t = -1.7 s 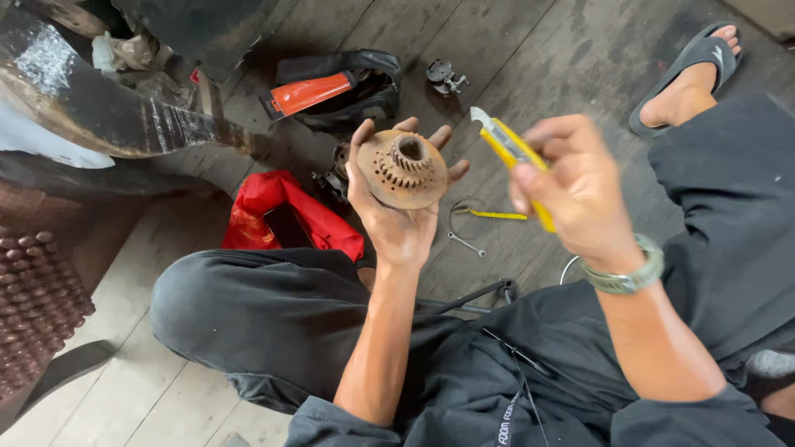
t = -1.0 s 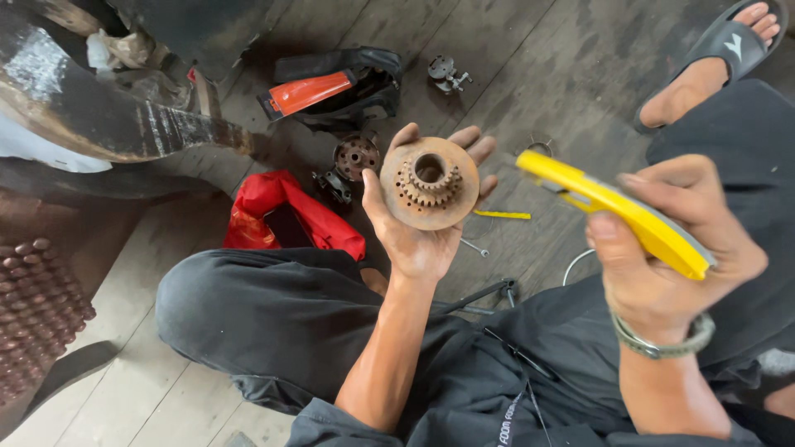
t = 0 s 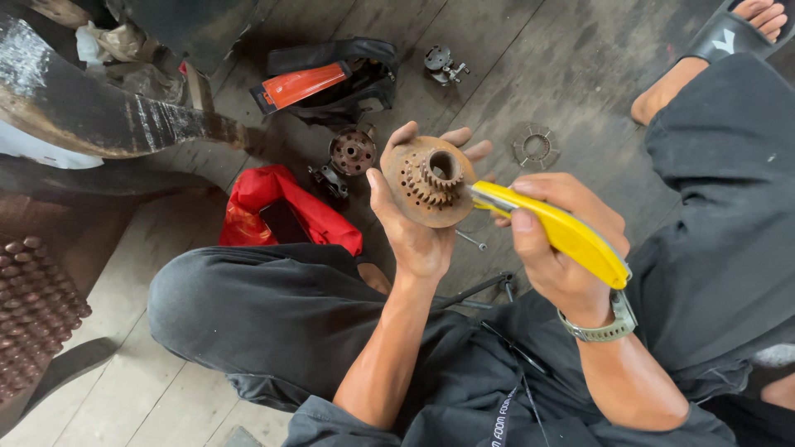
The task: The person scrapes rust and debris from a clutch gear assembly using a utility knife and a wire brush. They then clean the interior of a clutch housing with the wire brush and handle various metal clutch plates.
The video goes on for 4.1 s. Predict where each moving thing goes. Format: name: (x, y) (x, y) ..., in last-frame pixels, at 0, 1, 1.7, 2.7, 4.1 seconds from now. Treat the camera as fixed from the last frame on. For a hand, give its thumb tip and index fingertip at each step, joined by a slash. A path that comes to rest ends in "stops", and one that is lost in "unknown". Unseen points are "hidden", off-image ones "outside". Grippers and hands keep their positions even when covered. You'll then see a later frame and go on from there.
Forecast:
rusty clutch gear assembly: (431, 181) (439, 188) (451, 199) stops
yellow utility knife: (553, 226) (554, 235) (561, 249) (558, 260) (599, 257)
left hand: (370, 171)/(417, 130) (385, 166)/(431, 135) (403, 164)/(457, 150) (401, 171)/(447, 140) (400, 179)/(443, 125)
right hand: (524, 208)/(522, 194) (514, 225)/(516, 203) (509, 232)/(510, 215) (507, 241)/(509, 220) (566, 238)/(571, 209)

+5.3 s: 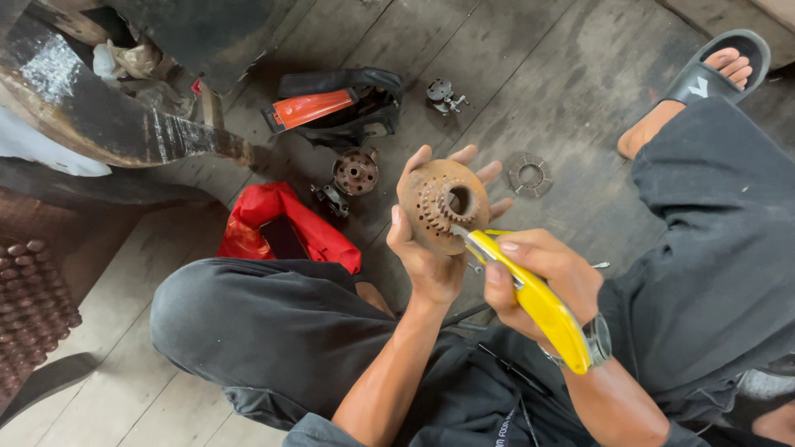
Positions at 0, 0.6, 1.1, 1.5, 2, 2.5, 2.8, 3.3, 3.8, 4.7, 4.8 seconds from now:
rusty clutch gear assembly: (446, 206) (449, 212) (447, 213) (453, 215) (459, 216) (458, 219) (459, 223) (460, 226) (462, 228) (466, 236) (467, 238)
yellow utility knife: (530, 293) (594, 271) (579, 275) (557, 289) (607, 275) (579, 279) (623, 272) (592, 283) (590, 301) (624, 288) (626, 288)
left hand: (399, 206)/(430, 152) (395, 200)/(444, 156) (389, 197)/(449, 159) (396, 196)/(463, 161) (405, 187)/(485, 166) (412, 187)/(489, 170) (419, 193)/(496, 172) (422, 189)/(493, 174) (421, 192)/(491, 174) (431, 196)/(501, 190) (433, 194)/(503, 192)
right hand: (494, 265)/(512, 249) (566, 240)/(572, 231) (545, 246)/(552, 236) (515, 257)/(525, 244) (567, 238)/(576, 230) (526, 246)/(548, 235) (578, 234)/(591, 226) (535, 258)/(555, 242) (536, 267)/(545, 255) (576, 261)/(589, 240) (576, 259)/(590, 240)

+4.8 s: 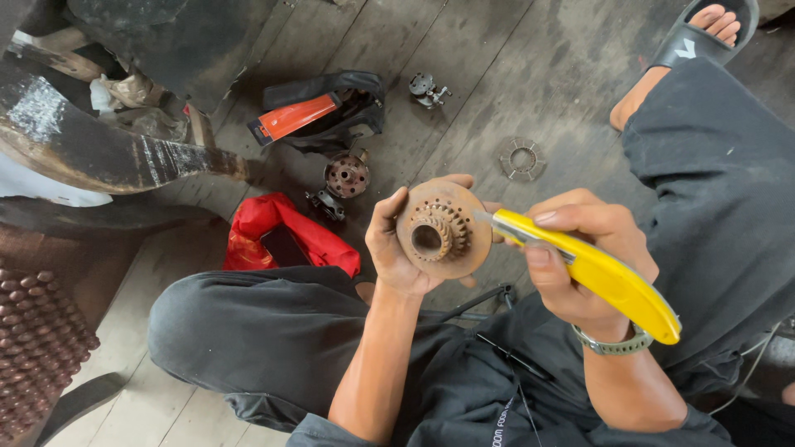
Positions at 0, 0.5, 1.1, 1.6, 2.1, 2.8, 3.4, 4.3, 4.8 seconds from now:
rusty clutch gear assembly: (442, 230) (443, 229) (441, 233) (447, 241) (450, 250) (442, 248) (447, 205) (445, 210) (458, 217)
yellow utility knife: (589, 266) (571, 280) (576, 283) (578, 289) (620, 260) (601, 251) (577, 237) (566, 231) (576, 225)
left hand: (403, 189)/(474, 180) (396, 196)/(473, 181) (394, 214)/(470, 185) (411, 228)/(482, 203) (409, 238)/(483, 217) (396, 225)/(480, 210) (408, 186)/(456, 149) (401, 186)/(467, 181) (412, 186)/(466, 203)
right hand: (537, 241)/(552, 220) (513, 246)/(520, 237) (509, 255)/(512, 249) (516, 262)/(520, 256) (583, 250)/(585, 222) (562, 243)/(576, 214) (516, 219)/(537, 195) (501, 216)/(518, 195) (502, 219)/(517, 202)

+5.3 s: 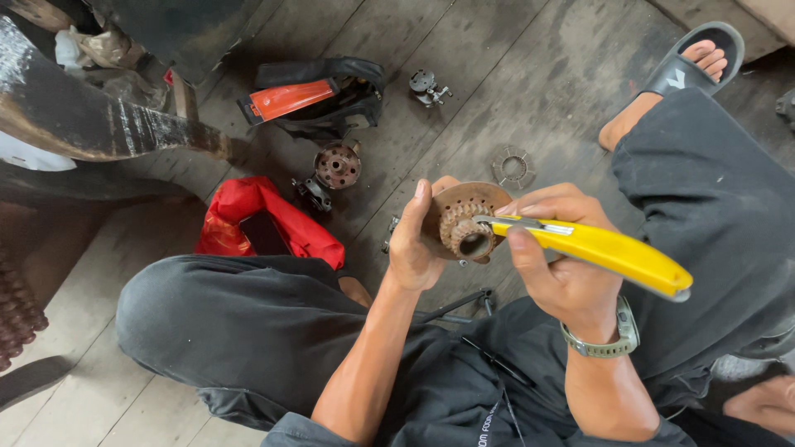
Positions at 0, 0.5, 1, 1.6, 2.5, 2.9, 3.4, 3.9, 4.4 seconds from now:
rusty clutch gear assembly: (467, 221) (467, 224) (469, 224) (467, 222) (455, 209) (451, 207) (447, 206) (439, 205) (433, 205)
yellow utility knife: (590, 246) (592, 253) (605, 247) (604, 246) (559, 272) (557, 266) (576, 249) (550, 263) (545, 266)
left hand: (425, 180)/(469, 211) (426, 182)/(475, 215) (430, 181)/(480, 212) (432, 180)/(497, 197) (406, 174)/(467, 156) (403, 186)/(446, 153) (399, 191)/(442, 151) (393, 192)/(429, 153) (396, 200)/(420, 152)
right hand: (515, 229)/(533, 214) (515, 238)/(533, 217) (528, 235)/(546, 212) (529, 229)/(545, 206) (495, 247)/(514, 233) (491, 244)/(507, 231) (506, 235)/(519, 221) (488, 244)/(500, 227) (485, 244)/(498, 225)

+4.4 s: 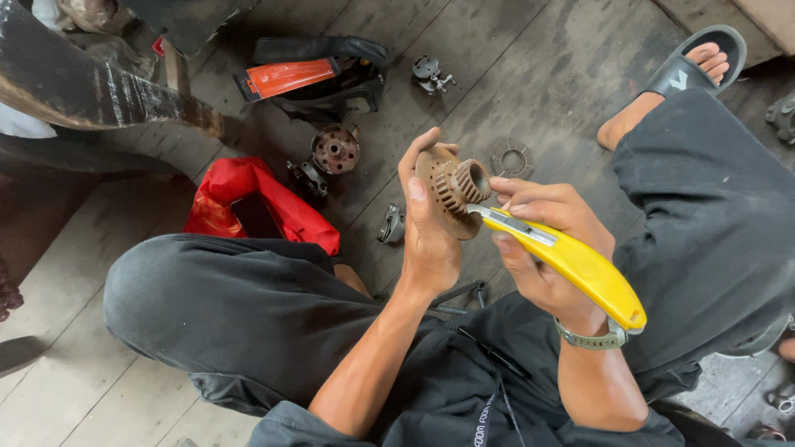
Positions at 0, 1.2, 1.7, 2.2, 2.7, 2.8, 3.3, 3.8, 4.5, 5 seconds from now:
rusty clutch gear assembly: (450, 191) (447, 196) (453, 198) (454, 201) (457, 203) (454, 202) (460, 208) (459, 204) stops
yellow utility knife: (565, 257) (564, 258) (567, 262) (575, 252) (568, 266) (595, 256) (643, 241) (598, 258) (577, 264) (567, 274)
left hand: (414, 184)/(436, 136) (402, 184)/(433, 145) (401, 190)/(436, 150) (406, 193)/(438, 153) (408, 194)/(440, 153) (398, 190)/(439, 151) (398, 187)/(449, 152) (395, 172)/(467, 151) (397, 168)/(467, 149) (393, 174)/(459, 148)
right hand: (503, 233)/(518, 214) (502, 236)/(514, 216) (500, 235)/(514, 221) (503, 230)/(516, 215) (500, 241)/(515, 224) (518, 241)/(524, 218) (576, 226)/(578, 200) (530, 229)/(541, 212) (508, 232)/(524, 220) (501, 243)/(514, 226)

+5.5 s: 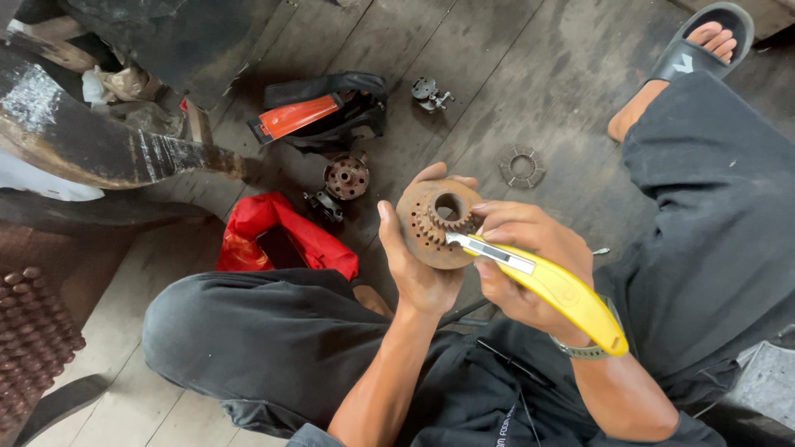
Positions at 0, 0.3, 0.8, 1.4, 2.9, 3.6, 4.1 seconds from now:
yellow utility knife: (547, 279) (547, 275) (546, 277) (548, 259) (546, 282) (553, 285) (557, 287)

